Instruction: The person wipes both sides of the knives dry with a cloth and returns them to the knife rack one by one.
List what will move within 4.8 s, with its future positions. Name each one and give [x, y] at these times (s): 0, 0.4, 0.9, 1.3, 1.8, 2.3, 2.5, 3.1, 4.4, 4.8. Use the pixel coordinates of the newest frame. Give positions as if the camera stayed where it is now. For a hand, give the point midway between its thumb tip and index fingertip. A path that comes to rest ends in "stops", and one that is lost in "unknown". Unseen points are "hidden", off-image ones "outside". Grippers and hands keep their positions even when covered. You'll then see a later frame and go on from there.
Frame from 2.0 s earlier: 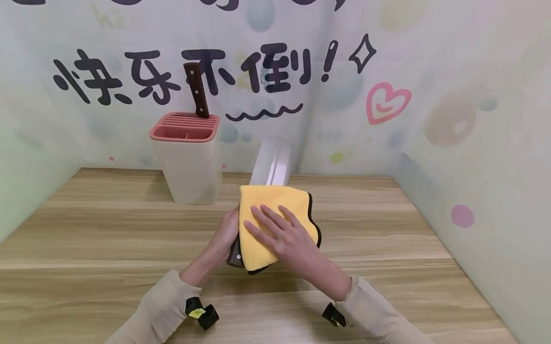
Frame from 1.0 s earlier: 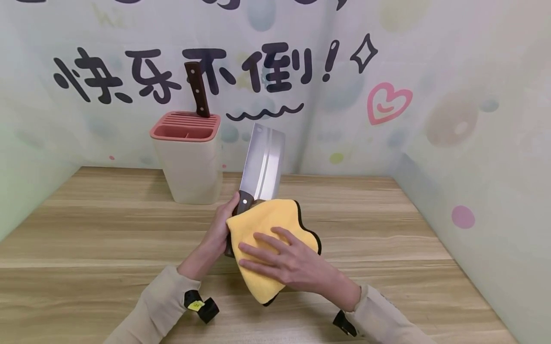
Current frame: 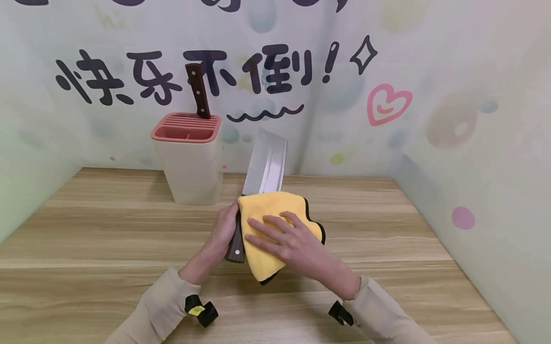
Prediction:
steel cleaver with dark handle: [262, 181] [265, 178] [270, 170] [270, 167] [269, 169] [264, 176] [261, 178] stops
yellow cloth with black trim: [276, 232] [279, 224] [283, 211] [282, 208] [279, 213] [275, 223] [274, 229] [270, 246] [273, 245] [277, 234]
right hand: [260, 237] [262, 228] [266, 213] [264, 209] [259, 216] [255, 230] [253, 236] [251, 257] [258, 255] [262, 240]

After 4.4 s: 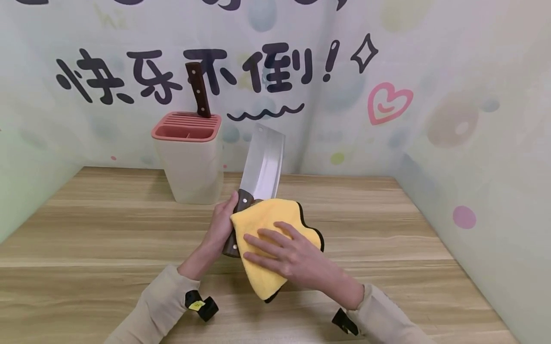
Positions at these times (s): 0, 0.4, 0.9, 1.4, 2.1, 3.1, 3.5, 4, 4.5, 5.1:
yellow cloth with black trim: [273, 245] [277, 233] [280, 223] [282, 216] [278, 225] [269, 250] [268, 254] [267, 256] [277, 239] [284, 227]
left hand: [243, 199] [244, 201] [245, 203] [249, 204] [247, 204] [243, 202] [243, 199] [246, 200] [251, 212] [254, 218]
right hand: [258, 254] [262, 239] [263, 226] [265, 218] [258, 228] [248, 255] [247, 263] [249, 263] [258, 244] [265, 228]

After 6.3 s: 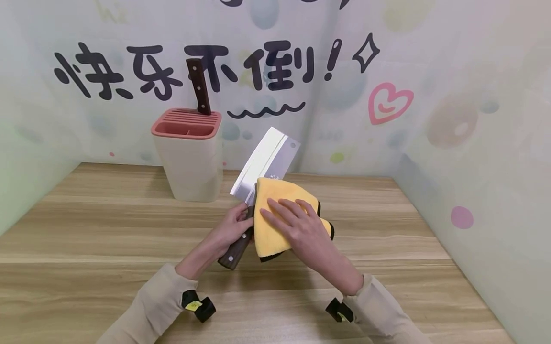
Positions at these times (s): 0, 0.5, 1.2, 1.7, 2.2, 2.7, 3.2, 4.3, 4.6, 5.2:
steel cleaver with dark handle: [259, 175] [257, 175] [255, 175] [253, 175] stops
yellow cloth with black trim: [288, 216] [285, 215] [282, 219] [280, 224] [278, 236] [278, 243] [278, 248] [280, 249] [280, 245] [283, 236]
left hand: [259, 215] [257, 202] [256, 201] [254, 199] [250, 199] [252, 202] stops
right hand: [273, 218] [268, 217] [262, 222] [260, 229] [259, 242] [260, 251] [261, 258] [265, 259] [264, 255] [266, 243]

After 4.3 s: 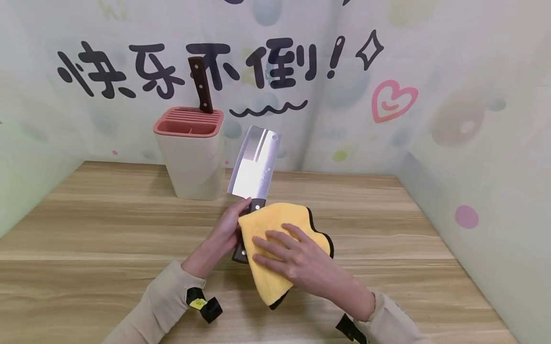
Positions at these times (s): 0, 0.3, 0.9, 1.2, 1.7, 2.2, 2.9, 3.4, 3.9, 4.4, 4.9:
yellow cloth with black trim: [282, 248] [282, 244] [285, 235] [286, 231] [289, 222] [286, 223] [283, 228] [279, 242] [277, 254] stops
right hand: [266, 258] [266, 254] [268, 242] [270, 236] [272, 223] [269, 223] [265, 233] [262, 250] [261, 265] stops

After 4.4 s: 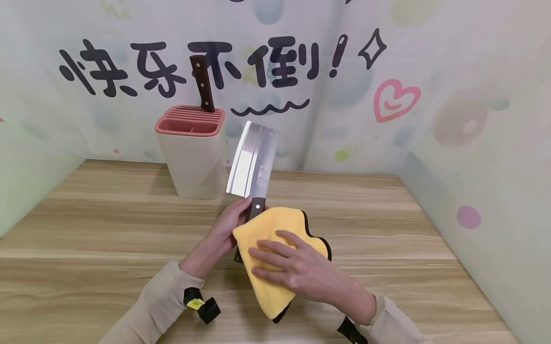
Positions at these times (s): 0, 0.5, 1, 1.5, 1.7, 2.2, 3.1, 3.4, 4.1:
yellow cloth with black trim: [277, 257] [278, 256] [282, 246] [287, 233] [291, 229] [293, 220] [286, 224] [284, 230] [281, 252]
right hand: [263, 270] [265, 267] [269, 257] [273, 239] [274, 233] [275, 221] [267, 228] [265, 236] [262, 262]

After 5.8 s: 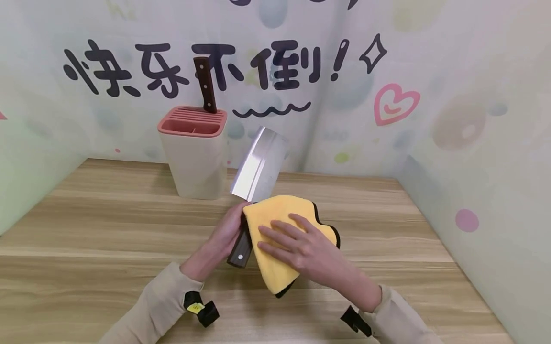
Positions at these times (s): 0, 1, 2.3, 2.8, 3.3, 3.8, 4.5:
steel cleaver with dark handle: [255, 180] [257, 185] [267, 206] [264, 205] [264, 203] [264, 205] [265, 212]
yellow cloth with black trim: [287, 239] [294, 213] [313, 194] [290, 212] [288, 214] [289, 208] [307, 193]
left hand: [256, 205] [264, 226] [267, 242] [267, 239] [267, 236] [266, 239] [266, 245]
right hand: [273, 245] [279, 215] [298, 194] [275, 215] [271, 219] [272, 213] [291, 197]

